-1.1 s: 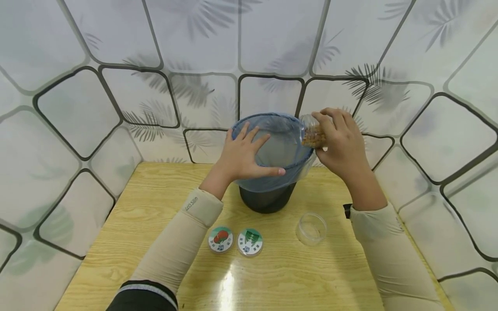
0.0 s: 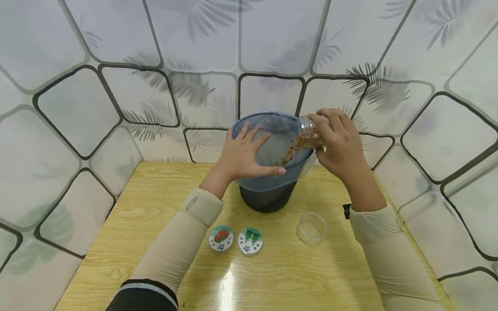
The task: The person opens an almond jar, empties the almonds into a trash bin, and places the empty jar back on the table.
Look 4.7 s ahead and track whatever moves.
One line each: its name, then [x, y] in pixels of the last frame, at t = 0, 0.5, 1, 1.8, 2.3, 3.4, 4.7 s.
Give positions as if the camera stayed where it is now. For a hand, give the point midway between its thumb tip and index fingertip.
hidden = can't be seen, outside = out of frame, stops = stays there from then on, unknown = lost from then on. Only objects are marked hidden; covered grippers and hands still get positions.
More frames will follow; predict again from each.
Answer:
clear plastic almond jar: [314, 132] [312, 133] [310, 134] [305, 135] [300, 136] [302, 130] [313, 130]
right hand: [316, 128] [314, 128] [316, 128] [302, 130] [303, 133] [303, 126] [314, 123]

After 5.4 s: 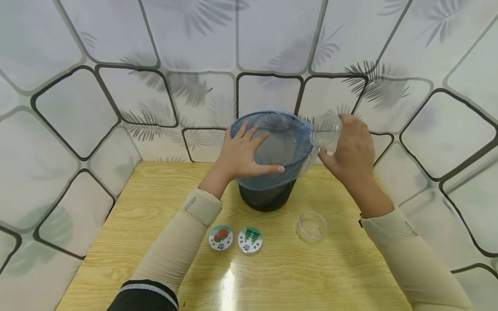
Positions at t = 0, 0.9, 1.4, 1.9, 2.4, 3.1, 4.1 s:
clear plastic almond jar: [327, 132] [339, 168] [341, 184] [340, 190] [338, 194] [336, 199] [335, 202]
right hand: [331, 132] [336, 166] [338, 179] [339, 185] [336, 191] [334, 195] [334, 198]

